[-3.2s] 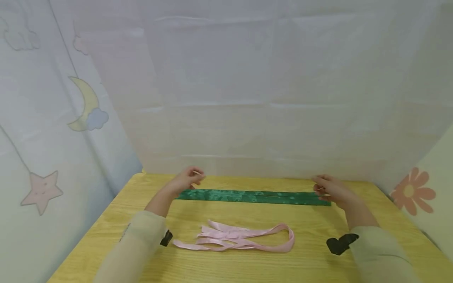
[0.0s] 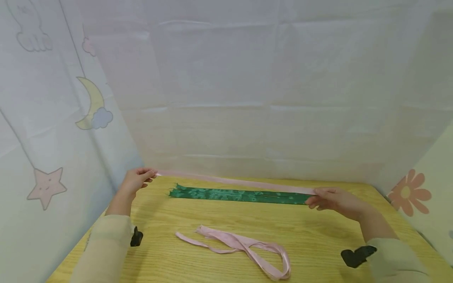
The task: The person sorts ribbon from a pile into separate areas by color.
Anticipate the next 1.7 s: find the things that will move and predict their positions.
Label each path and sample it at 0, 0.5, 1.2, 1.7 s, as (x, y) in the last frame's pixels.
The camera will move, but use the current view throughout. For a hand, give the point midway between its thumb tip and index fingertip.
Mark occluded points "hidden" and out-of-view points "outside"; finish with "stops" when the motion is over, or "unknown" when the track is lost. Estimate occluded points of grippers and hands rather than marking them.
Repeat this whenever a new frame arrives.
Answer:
pink satin ribbon: (236, 182) (243, 186) (247, 186) (247, 190)
left hand: (159, 171) (166, 179) (168, 182) (168, 186)
right hand: (318, 198) (328, 191) (335, 189) (336, 193)

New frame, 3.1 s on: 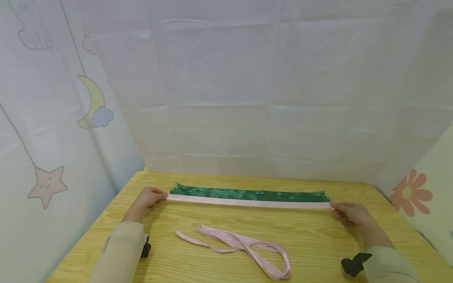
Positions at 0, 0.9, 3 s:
right hand: (337, 207) (335, 210) (330, 188)

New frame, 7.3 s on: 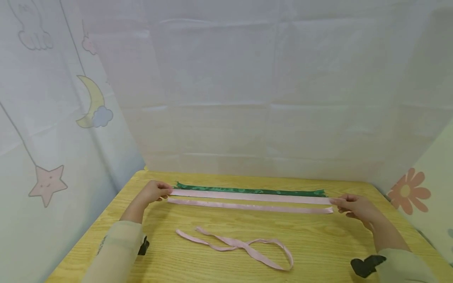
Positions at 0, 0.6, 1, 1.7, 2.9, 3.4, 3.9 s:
pink satin ribbon: hidden (251, 199) (251, 204) (251, 210) stops

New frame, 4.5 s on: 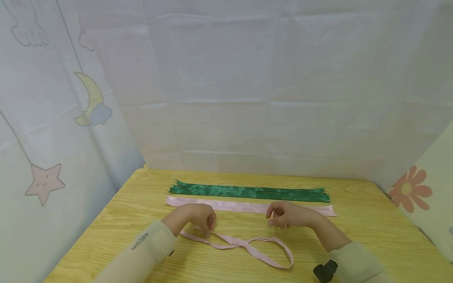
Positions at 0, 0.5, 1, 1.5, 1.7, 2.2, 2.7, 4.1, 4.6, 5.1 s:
long pink satin ribbon: (291, 260) (295, 260) (281, 249) (284, 223) (284, 205) (271, 198) (264, 203) (253, 208) (251, 213) (250, 215)

